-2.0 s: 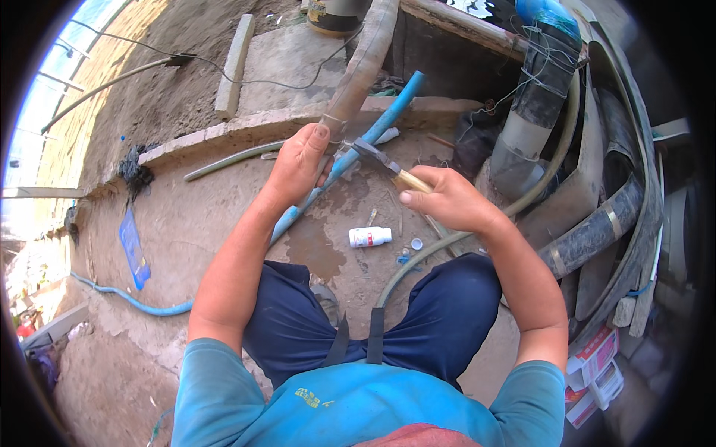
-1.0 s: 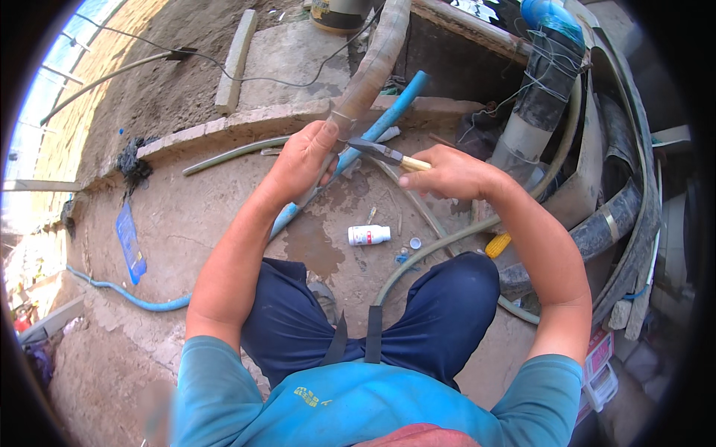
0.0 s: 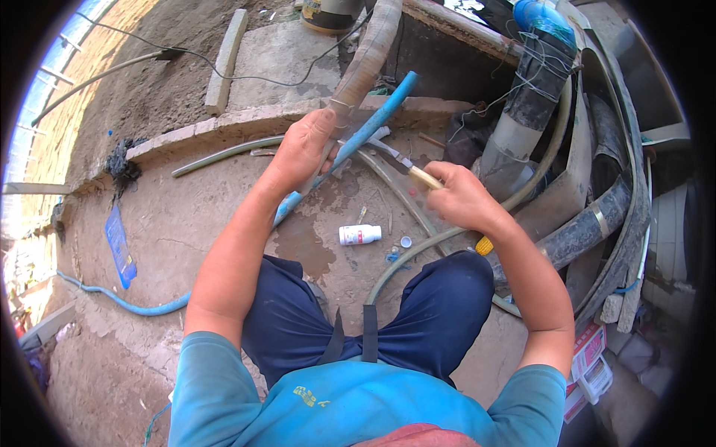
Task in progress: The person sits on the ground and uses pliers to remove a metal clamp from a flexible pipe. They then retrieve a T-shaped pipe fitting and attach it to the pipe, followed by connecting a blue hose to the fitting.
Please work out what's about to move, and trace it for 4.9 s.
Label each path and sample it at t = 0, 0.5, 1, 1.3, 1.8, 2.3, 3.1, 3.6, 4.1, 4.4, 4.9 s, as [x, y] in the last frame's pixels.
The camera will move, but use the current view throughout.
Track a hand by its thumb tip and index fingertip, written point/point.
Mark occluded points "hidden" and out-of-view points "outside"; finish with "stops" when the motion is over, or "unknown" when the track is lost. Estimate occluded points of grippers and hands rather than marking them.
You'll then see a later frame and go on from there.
yellow-handled pliers: [409, 168] [381, 175] [380, 175] [378, 188] [394, 173] [403, 174] [391, 171] [391, 175] [420, 161] [392, 185] [393, 182]
brownish ribbed flexible pipe: [367, 63] [362, 69] [358, 73] [368, 82] [379, 77] [375, 72] [373, 70] [368, 69] [376, 78] [371, 76] [370, 75]
thin metal wire clamp: [341, 104] [332, 110] [324, 118] [330, 129] [348, 120] [344, 115] [344, 117] [340, 119] [340, 133] [342, 124] [340, 125]
thin metal wire clamp: hidden hidden hidden hidden hidden hidden hidden [337, 145] [322, 141] stops
left hand: [332, 108]/[342, 131] [318, 111]/[334, 132] [315, 118]/[332, 131] [321, 128]/[336, 138] [339, 122]/[350, 131] [336, 121]/[347, 128] [334, 121]/[347, 134] [333, 125]/[346, 129] [338, 146]/[341, 132] [335, 129]/[346, 130] [333, 129]/[344, 129]
right hand: [433, 195]/[424, 177] [415, 196]/[381, 186] [399, 186]/[385, 193] [384, 219]/[390, 220] [400, 188]/[413, 176] [409, 189]/[398, 199] [417, 182]/[398, 182] [408, 179]/[394, 200] [422, 181]/[422, 185] [418, 219]/[395, 211] [423, 219]/[390, 207]

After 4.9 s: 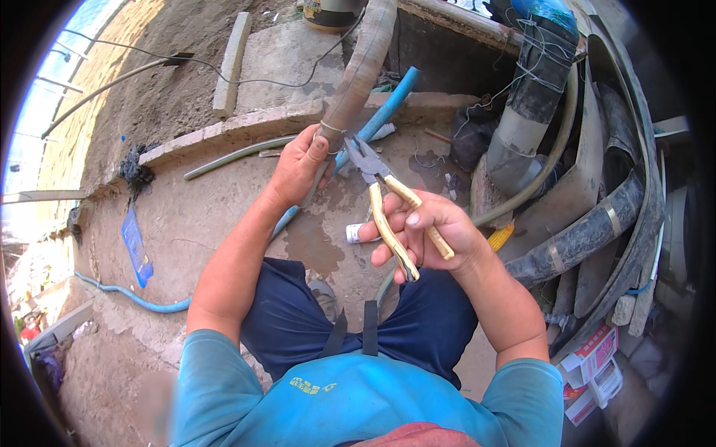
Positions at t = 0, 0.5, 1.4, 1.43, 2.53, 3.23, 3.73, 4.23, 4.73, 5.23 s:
yellow-handled pliers: [383, 184] [384, 183] [403, 184] [405, 185] [395, 190] [405, 183] [406, 188] [418, 160] [417, 157] [425, 151]
brownish ribbed flexible pipe: [360, 76] [364, 78] [392, 85] [392, 85] [387, 80] [394, 80] [400, 82] [390, 78] [390, 73] [408, 77]
thin metal wire clamp: [333, 127] [331, 133] [348, 146] [348, 147] [348, 141] [353, 140] [355, 147] [359, 137] [358, 132] [366, 134]
thin metal wire clamp: [315, 143] [313, 142] [333, 155] [333, 155] [334, 153] [339, 152] [343, 157] [347, 148] [347, 143] [354, 144]
left hand: [324, 133]/[339, 131] [325, 143]/[337, 131] [346, 175]/[338, 140] [346, 175]/[338, 140] [346, 172]/[338, 136] [348, 173]/[339, 137] [350, 176]/[341, 141] [360, 171]/[351, 148] [360, 166]/[349, 146] [362, 165]/[347, 147]
right hand: [414, 221]/[381, 209] [423, 206]/[384, 194] [421, 211]/[420, 198] [424, 208]/[423, 195] [399, 207]/[396, 204] [409, 193]/[409, 198] [404, 206]/[408, 217] [431, 168]/[434, 162] [429, 184]/[439, 169] [447, 173]/[453, 172]

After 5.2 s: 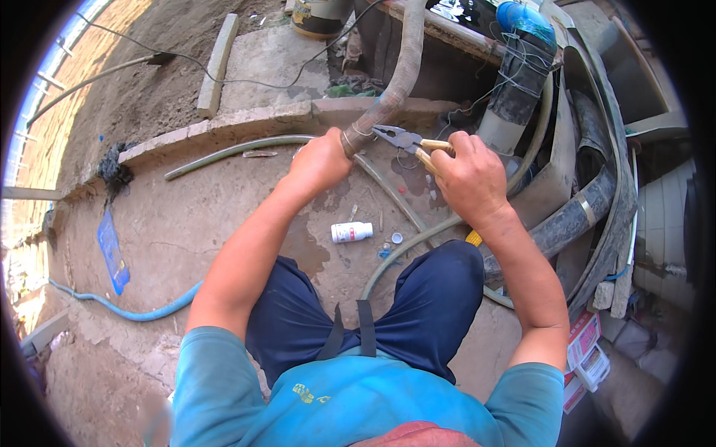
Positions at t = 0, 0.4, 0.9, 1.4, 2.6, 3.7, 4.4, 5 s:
yellow-handled pliers: [420, 146] [436, 12] [399, 122] [399, 113] [402, 112] [455, 109] [439, 122] [444, 119]
brownish ribbed flexible pipe: [402, 80] [412, 96] [424, 83] [443, 84] [447, 82] [435, 93] [431, 95] [425, 89]
thin metal wire clamp: [362, 131] [378, 140] [378, 137] [392, 143] hidden [401, 137] [400, 133] [421, 128]
thin metal wire clamp: [348, 141] [365, 150] [366, 145] [383, 151] hidden [387, 145] [391, 140] [388, 130]
left hand: [355, 161]/[340, 144] [370, 172]/[352, 153] [370, 171]/[353, 146] [381, 175]/[367, 156] [399, 163]/[386, 136] [399, 166]/[384, 135] [402, 161]/[389, 134] [398, 144]/[390, 137]
right hand: [439, 166]/[445, 165] [419, 50]/[444, 45] [393, 150]/[404, 135] [405, 129]/[414, 125] [407, 136]/[417, 129] [430, 119]/[434, 127] [415, 141]/[417, 141] [423, 137]/[427, 133]

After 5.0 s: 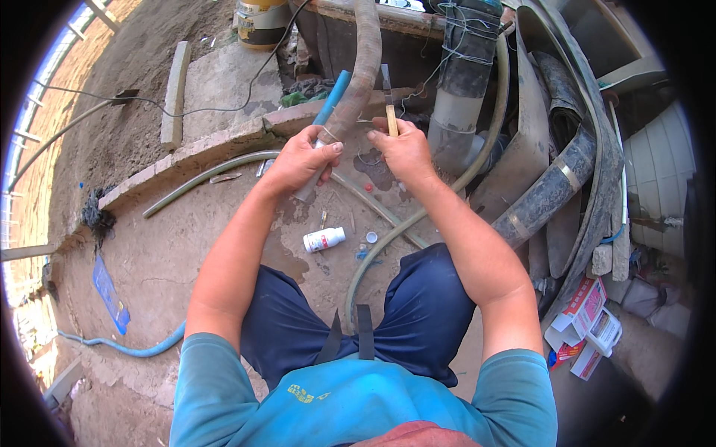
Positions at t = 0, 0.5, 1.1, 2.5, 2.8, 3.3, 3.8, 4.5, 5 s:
yellow-handled pliers: [390, 108] [389, 118] [366, 130] [361, 158] [354, 156] [388, 150] [384, 154] [373, 159] [366, 161]
brownish ribbed flexible pipe: [361, 83] [351, 79] [349, 82] [314, 82] [310, 81] [333, 81] [324, 74] [331, 77] [322, 77]
thin metal wire clamp: [368, 123] [368, 144] hidden hidden hidden hidden hidden hidden hidden
thin metal wire clamp: [330, 134] [326, 127] [328, 129] [294, 135] [292, 132] [306, 131] [307, 124] [308, 132] [301, 134]
left hand: [342, 146]/[336, 140] [333, 132]/[333, 133] [320, 124]/[332, 134] [265, 121]/[303, 145] [269, 122]/[297, 148] [300, 129]/[308, 139] [290, 113]/[310, 134] [289, 120]/[319, 130] [280, 120]/[314, 129]
right hand: [371, 133]/[376, 127] [373, 140]/[379, 140] [348, 145]/[348, 147] [372, 173]/[369, 182] [352, 176]/[364, 183] [404, 165]/[406, 147] [390, 180]/[388, 177] [380, 172]/[373, 177] [371, 178]/[369, 180]

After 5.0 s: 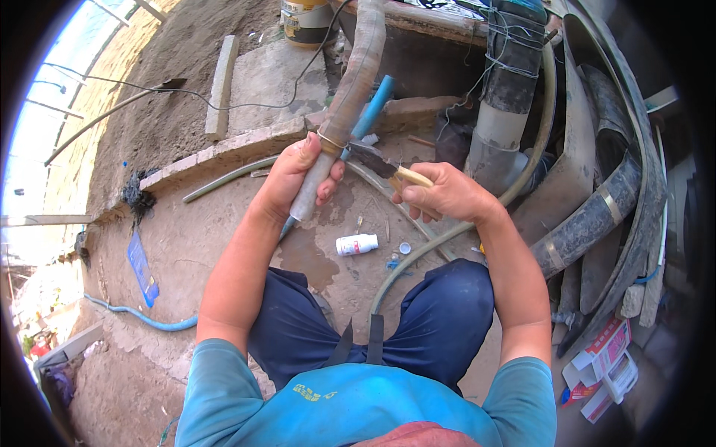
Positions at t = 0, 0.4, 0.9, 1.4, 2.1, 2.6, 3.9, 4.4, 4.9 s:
yellow-handled pliers: [398, 174] [399, 179] [395, 180] [399, 177] [398, 191] [399, 180] [465, 80] [411, 182] [396, 180]
brownish ribbed flexible pipe: [355, 85] [356, 85] [356, 85] [357, 87] [370, 93] [365, 87] [360, 63] [357, 77] [359, 84]
left hand: [309, 129]/[348, 137] [311, 126]/[351, 135] [307, 125]/[352, 136] [309, 127]/[352, 137] [327, 139]/[351, 145] [343, 135]/[343, 152] [330, 114]/[353, 145] [325, 116]/[333, 168] [324, 118]/[330, 171]
right hand: [402, 193]/[400, 193] [401, 195]/[401, 197] [401, 197]/[398, 200] [404, 192]/[401, 197] [395, 211]/[406, 216] [397, 192]/[403, 192] [472, 95]/[484, 79] [422, 191]/[410, 204] [409, 192]/[398, 198]

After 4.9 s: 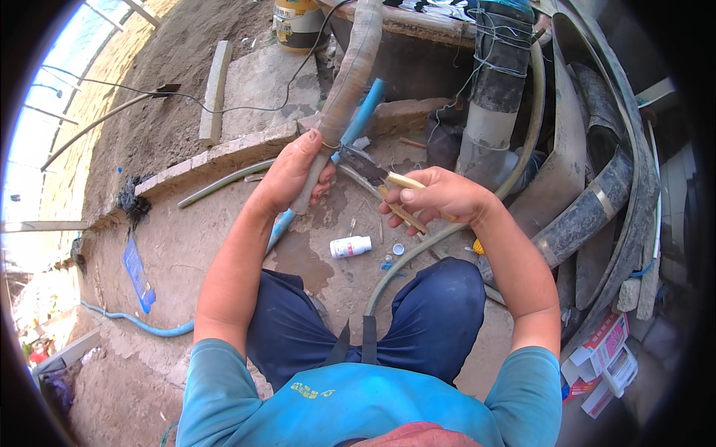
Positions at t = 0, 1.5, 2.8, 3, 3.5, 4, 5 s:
yellow-handled pliers: [387, 181] [404, 190] [388, 159] [397, 155] [400, 162] [425, 137] [436, 141]
brownish ribbed flexible pipe: [349, 87] [366, 95] [395, 96] [406, 91] [415, 97] [425, 92] [443, 93]
left hand: [316, 122]/[322, 173] [333, 137]/[351, 162] [372, 183]/[363, 162] [378, 180]/[368, 169] [380, 181]/[369, 174] [387, 188]/[375, 182] [382, 178]/[365, 163]
right hand: [399, 192]/[389, 199] [410, 201]/[421, 196] [370, 149]/[366, 153] [378, 138]/[374, 140] [381, 153]/[378, 153] [404, 123]/[405, 125] [418, 122]/[420, 123]

